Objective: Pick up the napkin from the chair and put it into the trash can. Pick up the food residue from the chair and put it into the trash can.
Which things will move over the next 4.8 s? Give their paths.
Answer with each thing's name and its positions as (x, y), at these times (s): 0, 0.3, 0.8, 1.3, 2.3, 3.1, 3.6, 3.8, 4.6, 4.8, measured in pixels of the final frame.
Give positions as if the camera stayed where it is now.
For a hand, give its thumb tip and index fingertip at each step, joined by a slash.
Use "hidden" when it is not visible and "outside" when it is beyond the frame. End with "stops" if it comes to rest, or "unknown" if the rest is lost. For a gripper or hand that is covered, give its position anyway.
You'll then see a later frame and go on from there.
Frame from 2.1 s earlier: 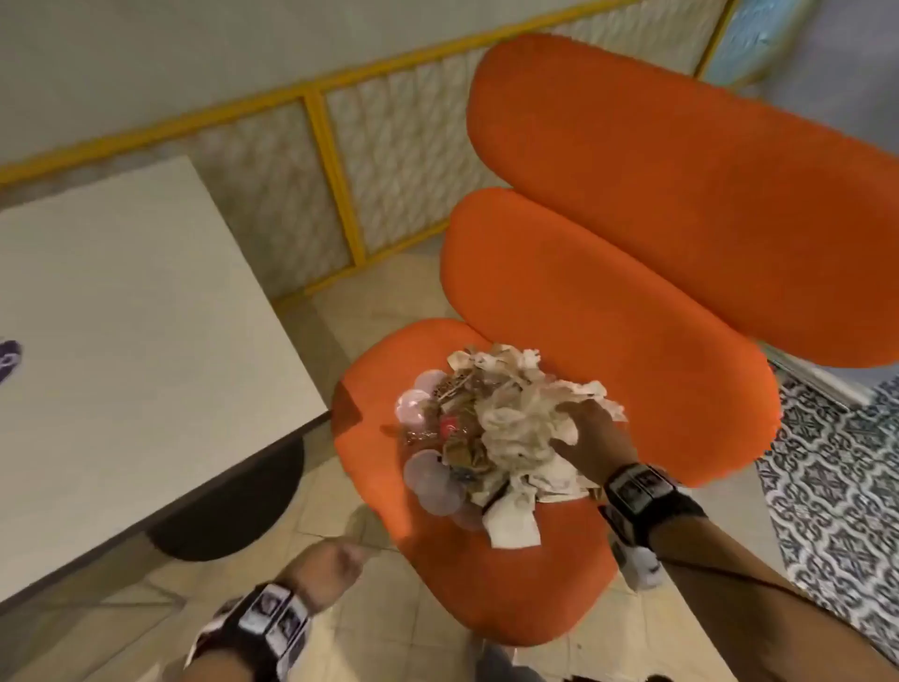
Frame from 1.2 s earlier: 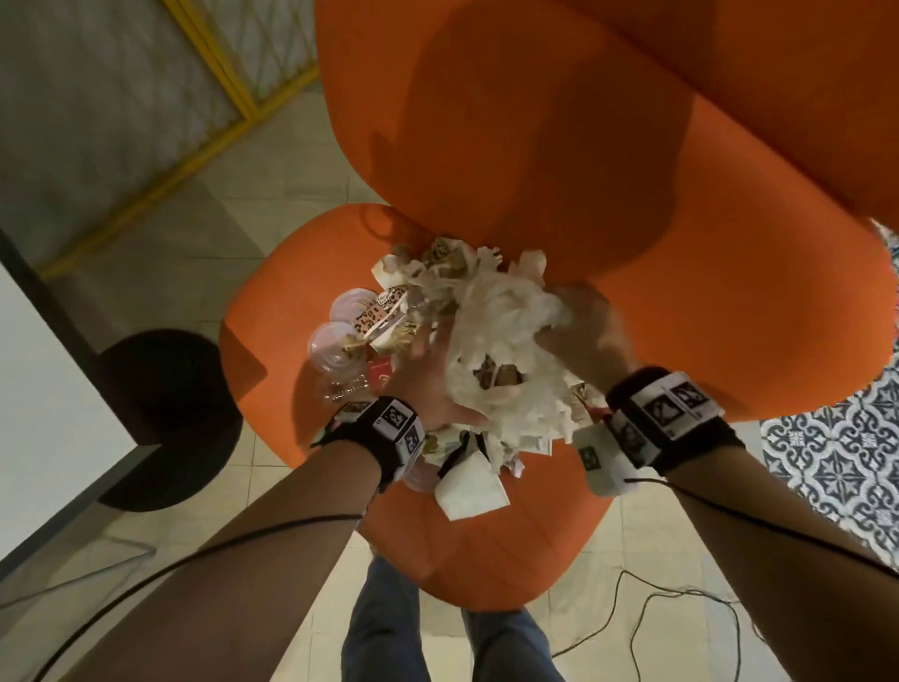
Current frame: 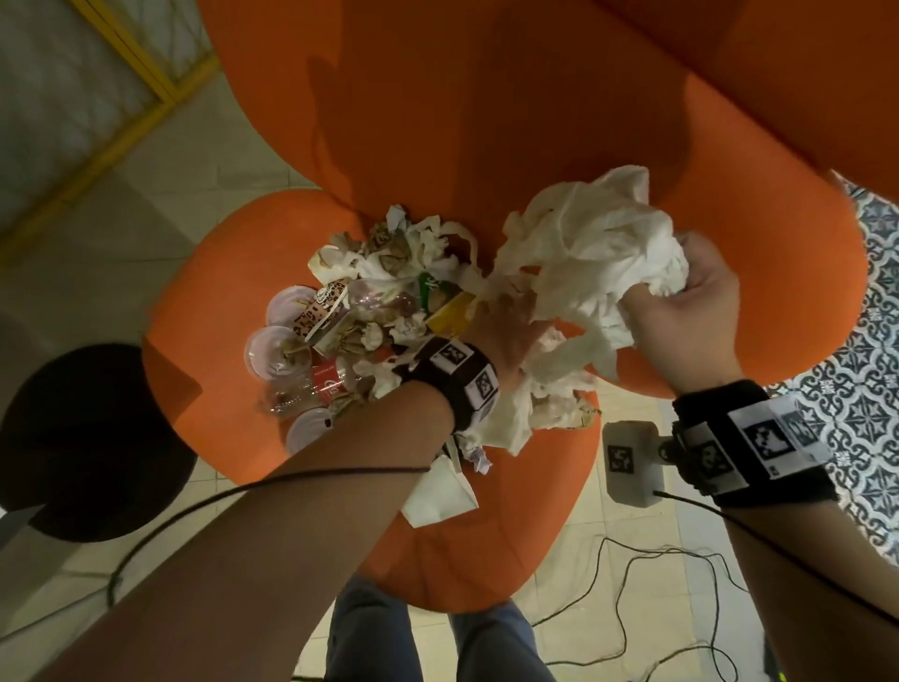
large crumpled white napkins: (590, 256) (578, 275) (548, 262) (196, 397) outside outside outside stops
left hand: (527, 366)/(545, 314) (533, 330)/(521, 294) (475, 290)/(455, 248) (104, 525)/outside outside outside outside outside (411, 437)/(367, 382) (392, 430)/(371, 386)
right hand: (623, 284)/(638, 259) (609, 305)/(616, 275) (601, 286)/(618, 257) (167, 440)/(135, 364) outside outside outside (96, 675)/(79, 678) (449, 449)/(459, 375) (451, 435)/(449, 397)

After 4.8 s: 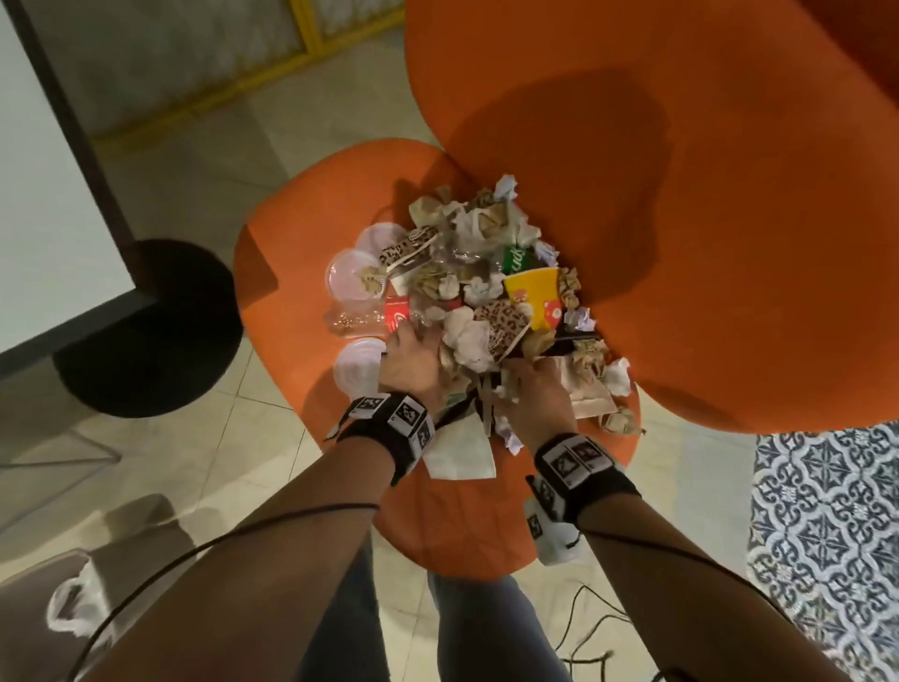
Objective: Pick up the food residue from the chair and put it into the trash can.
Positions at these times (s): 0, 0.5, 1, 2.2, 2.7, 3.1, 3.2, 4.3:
crumpled brown and white scraps: (465, 337) (459, 333) (466, 331) (420, 355) (432, 361) (445, 351) (446, 350) (423, 357)
small crumpled white and brown scraps: (615, 377) (618, 377) (608, 373) (603, 382) (511, 431) (500, 443) (519, 440) (617, 373)
left hand: (444, 374)/(437, 328) (447, 333)/(453, 297) (468, 352)/(480, 337) (429, 367)/(422, 343) (437, 376)/(431, 330) (447, 377)/(437, 322) (448, 374)/(436, 322) (437, 379)/(425, 328)
right hand: (497, 397)/(505, 364) (635, 410)/(634, 378) (608, 406)/(617, 376) (584, 385)/(592, 383) (506, 442)/(506, 412) (504, 452)/(502, 429) (516, 449)/(515, 430) (598, 383)/(601, 374)

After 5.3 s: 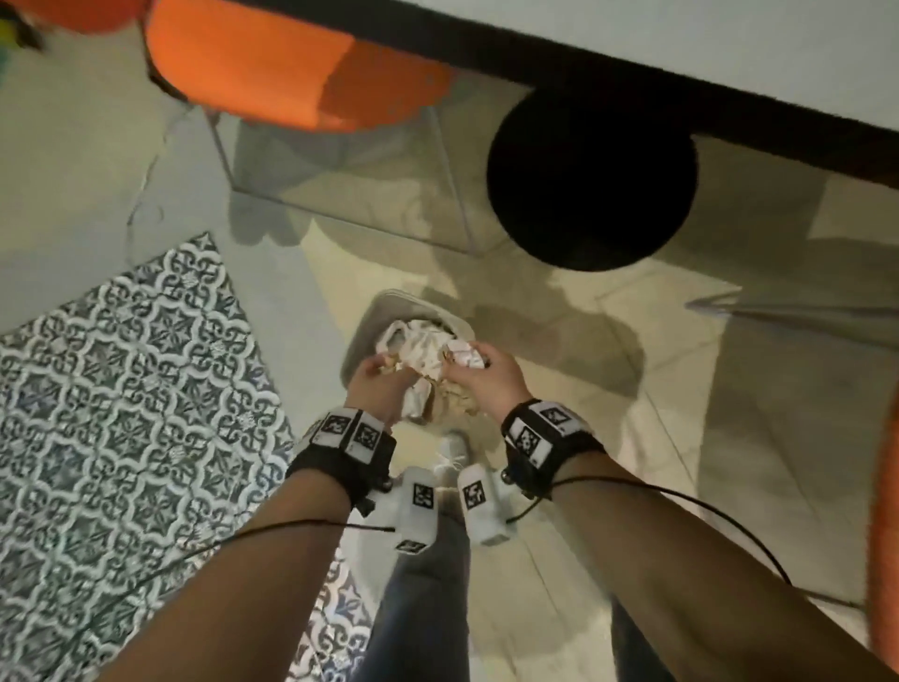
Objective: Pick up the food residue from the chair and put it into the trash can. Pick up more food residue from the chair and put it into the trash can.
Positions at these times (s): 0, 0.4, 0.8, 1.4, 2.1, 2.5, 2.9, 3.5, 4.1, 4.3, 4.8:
crumpled brown and white scraps: (416, 392) (373, 365) (423, 360) (838, 563) hidden hidden hidden hidden hidden hidden hidden
small crumpled white and brown scraps: (462, 360) (423, 340) (444, 340) hidden hidden hidden hidden hidden hidden hidden hidden
left hand: (423, 365)/(397, 359) (393, 339)/(383, 344) (420, 340)/(415, 345) outside outside outside outside outside outside outside outside
right hand: (441, 363)/(459, 343) (402, 352)/(427, 322) (448, 350)/(452, 331) outside outside outside outside outside outside outside outside

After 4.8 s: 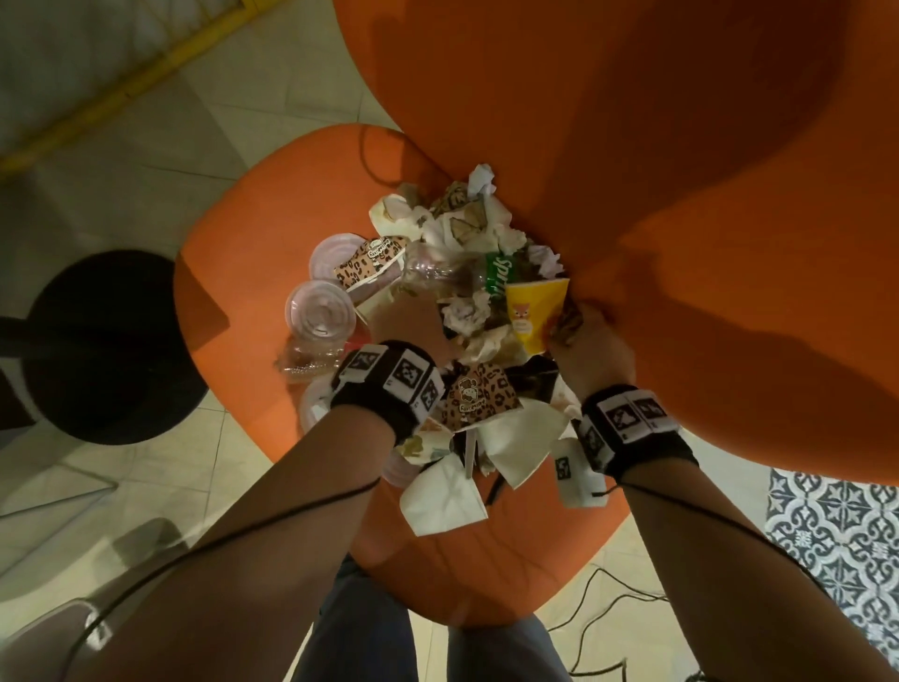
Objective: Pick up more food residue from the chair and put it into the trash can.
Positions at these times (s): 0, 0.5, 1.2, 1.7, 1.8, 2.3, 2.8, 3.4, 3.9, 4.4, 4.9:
wad of tan and white scraps: hidden hidden hidden (397, 311) (394, 309) hidden hidden (359, 249) (414, 198) (458, 208) (432, 200)
wad of white and brown scraps: (569, 323) (568, 327) (569, 311) (561, 348) (557, 352) (510, 315) (512, 305) (491, 308) (547, 276) (537, 275) (558, 286)
left hand: (471, 352)/(429, 310) (447, 337)/(436, 323) (493, 332)/(469, 329) (422, 309)/(418, 313) (414, 311)/(411, 313) (451, 372)/(453, 352) (447, 354)/(445, 347) (388, 230)/(382, 256) (429, 215)/(422, 164) (475, 246)/(449, 211) (447, 217)/(427, 199)
right hand: (549, 331)/(568, 312) (559, 331)/(563, 317) (549, 308)/(555, 275) (545, 354)/(542, 334) (543, 357)/(536, 336) (494, 320)/(510, 329) (487, 314)/(496, 307) (461, 310)/(481, 317) (525, 281)/(553, 248) (513, 281)/(541, 267) (537, 284)/(556, 282)

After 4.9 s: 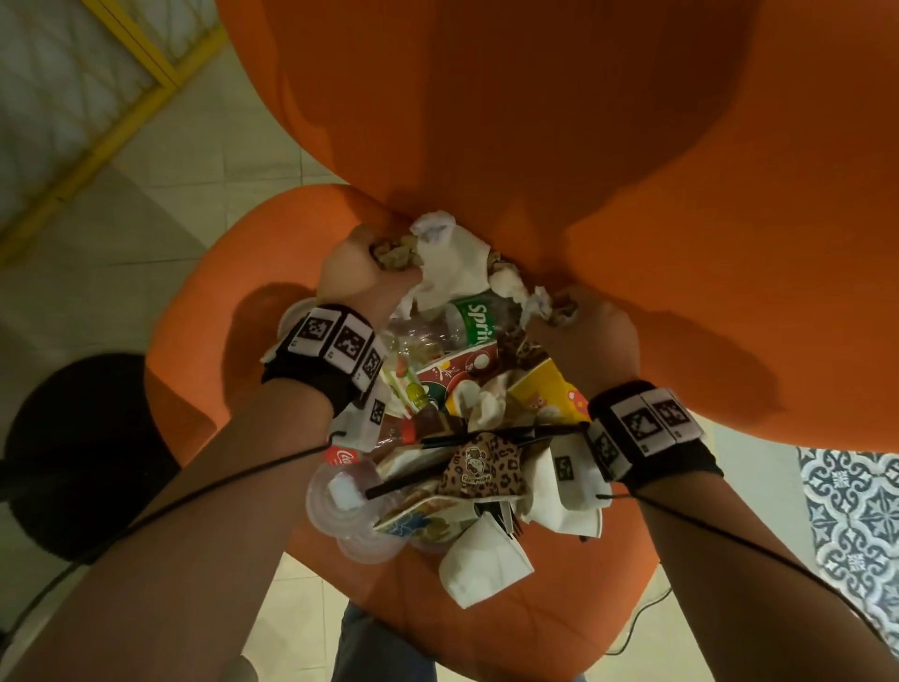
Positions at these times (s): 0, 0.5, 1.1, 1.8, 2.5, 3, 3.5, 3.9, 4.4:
wad of tan and white scraps: (399, 253) (444, 247) (336, 204) (277, 291) (384, 450) (427, 431) (422, 447) (419, 437) (410, 444)
wad of white and brown scraps: (548, 307) (490, 267) (457, 283) (539, 303) (524, 486) (614, 375) (585, 372) (577, 366) (608, 359)
left hand: (419, 268)/(393, 252) (442, 284)/(435, 218) (355, 219)/(333, 178) (294, 302)/(264, 272) (406, 479)/(388, 449) (459, 470)/(443, 429) (457, 479)/(445, 447) (454, 467)/(440, 436) (448, 472)/(426, 441)
right hand: (528, 313)/(546, 305) (476, 279)/(491, 257) (453, 302)/(461, 260) (516, 313)/(535, 278) (489, 492)/(514, 450) (588, 374)/(607, 352) (565, 380)/(584, 350) (555, 380)/(572, 346) (579, 366)/(606, 334)

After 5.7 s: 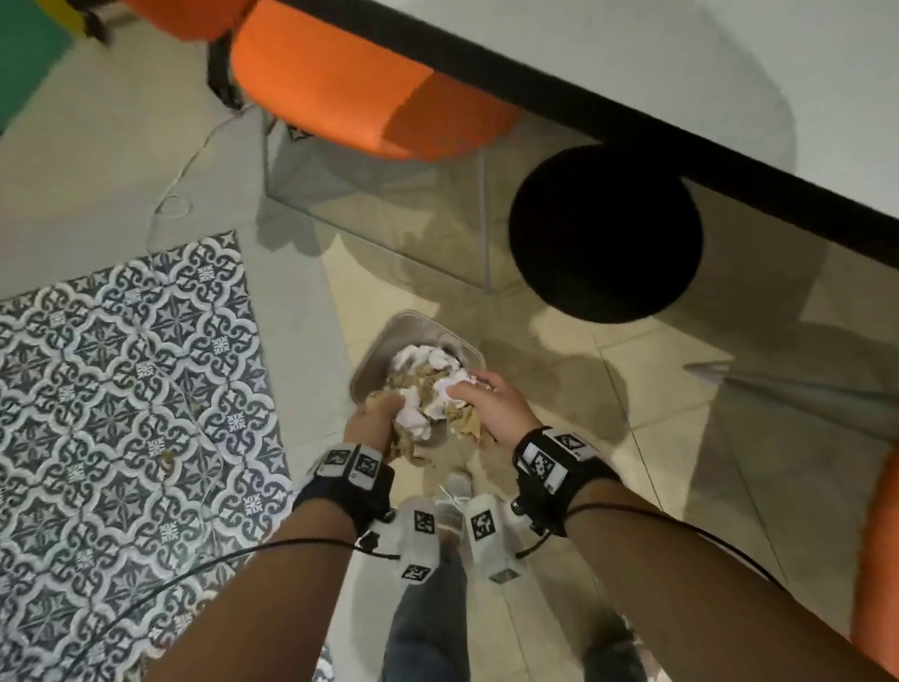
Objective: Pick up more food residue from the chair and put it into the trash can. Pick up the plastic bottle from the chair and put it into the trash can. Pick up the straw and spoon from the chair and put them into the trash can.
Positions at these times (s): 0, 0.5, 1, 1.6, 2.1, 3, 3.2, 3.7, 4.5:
wad of tan and white scraps: (407, 418) (424, 402) (418, 384) (418, 384) hidden hidden hidden hidden hidden
wad of white and brown scraps: (455, 399) (418, 374) (466, 370) hidden hidden hidden hidden hidden hidden
clear Coca-Cola bottle with red label: outside outside outside outside outside (437, 410) (397, 396) (417, 375) (417, 375)
clear Sprite bottle with green label: outside outside outside outside outside (612, 443) (485, 382) (508, 381) hidden
left hand: (402, 397)/(402, 406) (386, 346)/(393, 379) (534, 369)/(539, 384) outside outside (458, 479)/(424, 439) (406, 427)/(372, 408) (554, 431)/(547, 413) outside
right hand: (449, 387)/(460, 372) (406, 339)/(435, 359) (583, 371)/(570, 370) outside outside (583, 467)/(614, 422) (462, 404)/(495, 360) (663, 459)/(681, 419) outside

